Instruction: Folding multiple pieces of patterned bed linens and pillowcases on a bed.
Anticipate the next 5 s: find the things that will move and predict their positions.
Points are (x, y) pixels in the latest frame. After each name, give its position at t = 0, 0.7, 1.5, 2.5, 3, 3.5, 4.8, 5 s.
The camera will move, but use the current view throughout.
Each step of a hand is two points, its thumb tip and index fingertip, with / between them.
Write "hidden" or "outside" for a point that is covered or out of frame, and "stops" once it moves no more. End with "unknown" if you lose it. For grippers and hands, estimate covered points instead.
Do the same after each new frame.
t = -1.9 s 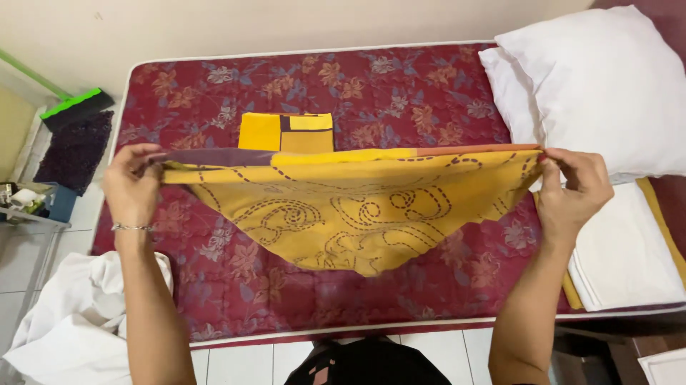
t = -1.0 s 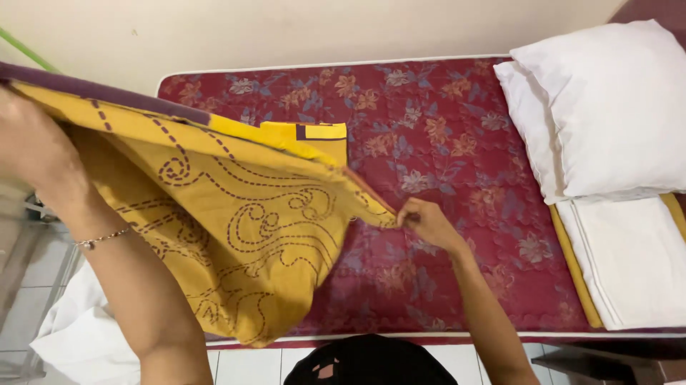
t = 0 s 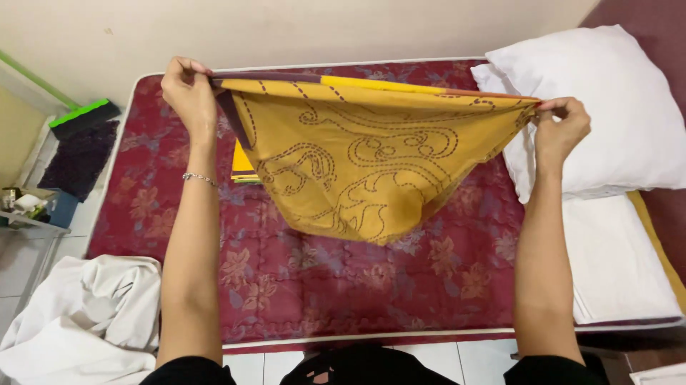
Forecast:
yellow swirl-patterned patchwork pillowcase: (364, 158) (397, 201) (390, 211) (390, 209) (398, 205) (389, 209) (407, 229) (407, 231)
left hand: (199, 67)/(203, 70) (160, 96)/(157, 105) (316, 246)/(307, 231) (311, 284)/(307, 280) (371, 312)/(373, 300) (387, 305)/(394, 288) (319, 316)/(322, 323) (333, 316)/(338, 321)
right hand: (544, 106)/(544, 108) (665, 158)/(670, 163) (440, 236)/(451, 226) (459, 251)/(459, 253) (472, 253)/(473, 250) (472, 307)/(476, 302) (359, 312)/(357, 298) (361, 320)/(348, 307)

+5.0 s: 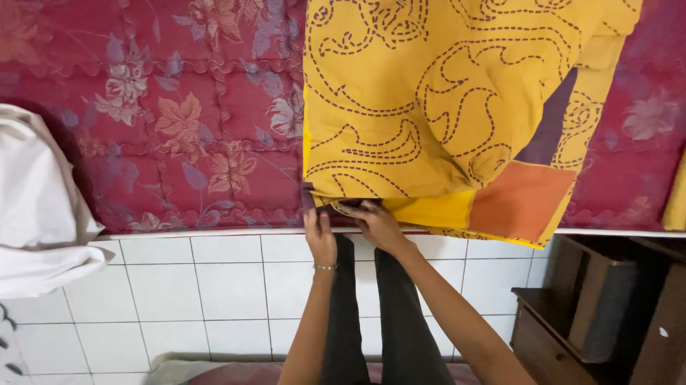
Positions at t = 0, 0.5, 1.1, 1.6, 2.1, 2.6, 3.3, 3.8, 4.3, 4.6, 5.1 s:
yellow swirl-patterned patchwork pillowcase: (450, 96) (449, 91) (438, 91) (435, 93) (436, 87) (433, 84) (454, 97) (459, 95) (442, 101) (452, 107) (454, 106)
left hand: (320, 213)/(327, 217) (333, 189)/(320, 182) (320, 192)/(316, 185) (314, 204)/(317, 193) (329, 193)/(321, 175) (295, 215)/(301, 212) (322, 190)/(330, 159) (352, 173)/(342, 145) (312, 192)/(313, 195) (302, 208)/(301, 208) (292, 241)/(289, 245)
right hand: (359, 222)/(342, 205) (372, 164)/(375, 152) (333, 191)/(330, 185) (324, 186)/(331, 178) (330, 208)/(330, 200) (323, 243)/(317, 239) (512, 141)/(527, 133) (477, 157)/(516, 138) (445, 202)/(455, 177) (450, 232)/(469, 211) (430, 256)/(424, 253)

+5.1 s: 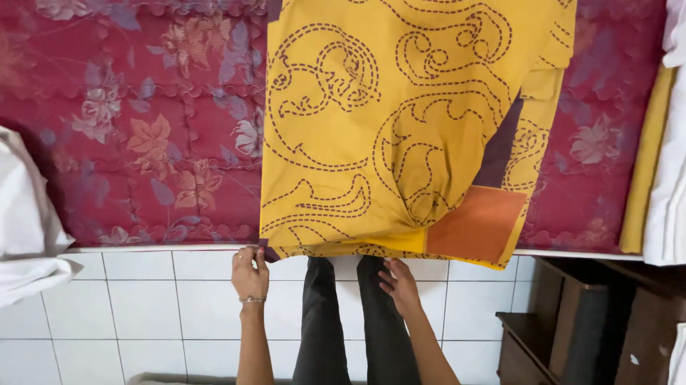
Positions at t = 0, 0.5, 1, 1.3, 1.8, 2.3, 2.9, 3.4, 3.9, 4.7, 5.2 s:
yellow swirl-patterned patchwork pillowcase: (407, 123) (402, 126) (398, 130) (400, 132) (402, 124) (399, 130) (408, 183) (405, 111) (391, 93) (397, 89) (398, 81)
left hand: (260, 248)/(257, 252) (281, 238)/(279, 240) (291, 268)/(282, 260) (275, 260)/(272, 260) (260, 270)/(253, 248) (279, 234)/(297, 214) (280, 330)/(288, 309) (232, 108)/(236, 111) (273, 63)/(250, 58) (280, 24)/(271, 27) (272, 25)/(262, 28)
right hand: (393, 262)/(389, 260) (442, 248)/(425, 247) (490, 236)/(492, 231) (493, 244)/(506, 237) (497, 244)/(500, 238) (501, 235)/(502, 227) (562, 324)/(565, 307) (668, 137)/(659, 127) (444, 87)/(476, 58) (526, 52)/(534, 42) (537, 29)/(537, 30)

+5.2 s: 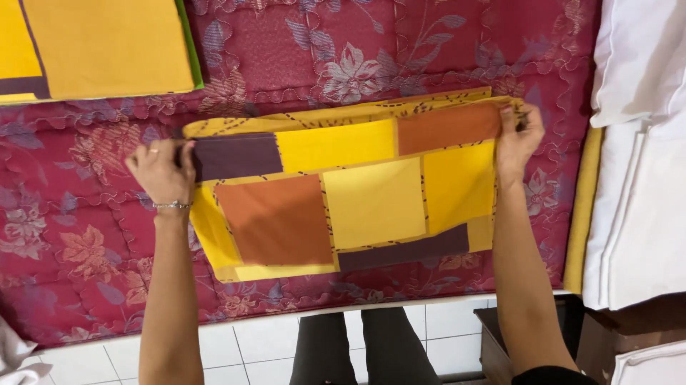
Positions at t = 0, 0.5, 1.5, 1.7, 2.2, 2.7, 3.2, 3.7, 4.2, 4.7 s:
yellow swirl-patterned patchwork pillowcase: (348, 188) (341, 186) (338, 189) (333, 189) (340, 192) (343, 188) (347, 187) (341, 185) (345, 206) (273, 208)
left hand: (198, 145)/(188, 150) (353, 197)/(344, 170) (260, 193)/(232, 174) (227, 167)/(197, 148) (308, 214)/(286, 192) (312, 138)/(280, 120) (380, 133)/(349, 106) (370, 151)/(337, 123) (386, 302)/(349, 262) (361, 284)/(355, 278)
right hand: (502, 111)/(501, 111) (365, 174)/(373, 146) (379, 189)/(392, 158) (407, 143)/(428, 113) (427, 209)/(445, 184) (457, 179)/(488, 158) (471, 189)/(498, 174) (479, 199)/(477, 192) (448, 254)/(443, 230) (218, 275)/(229, 231)

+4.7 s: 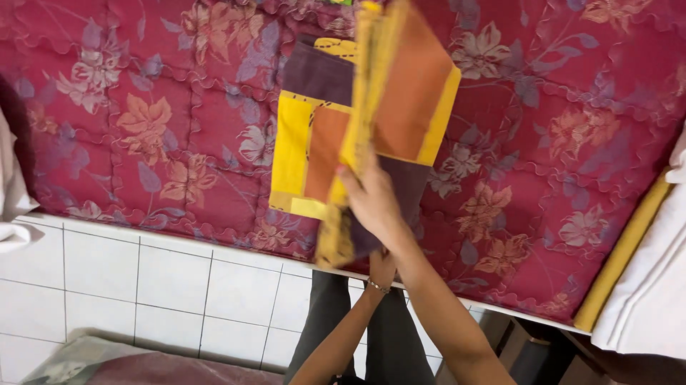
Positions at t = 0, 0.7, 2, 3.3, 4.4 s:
yellow swirl-patterned patchwork pillowcase: (364, 139) (357, 134) (327, 167) (320, 157) (330, 199)
left hand: (398, 245)/(389, 240) (372, 218)/(368, 212) (283, 151)/(271, 137) (319, 174)/(295, 148) (275, 218)/(256, 203)
right hand: (340, 164)/(359, 129) (431, 104)/(468, 61) (415, 145)/(421, 132) (378, 134)/(385, 122) (374, 210)/(389, 183)

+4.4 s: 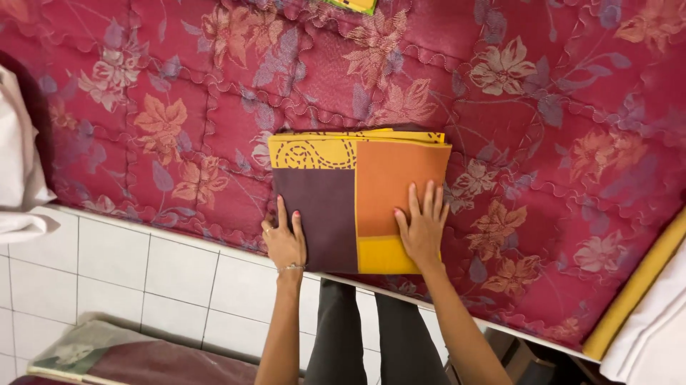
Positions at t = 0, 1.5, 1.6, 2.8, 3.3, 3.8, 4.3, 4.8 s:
yellow swirl-patterned patchwork pillowcase: (358, 201) (146, 2) outside outside outside outside outside outside
folded yellow and purple block-patterned linen: (357, 4) (357, 4) (357, 4) outside outside outside (292, 92) (279, 66)
left hand: (297, 213)/(279, 197) (208, 65)/(178, 35) (239, 66)/(230, 42) outside outside unknown
right hand: (395, 211)/(411, 185) (356, 30)/(364, 20) outside outside outside outside (370, 132)/(378, 117) (374, 63)/(374, 65)

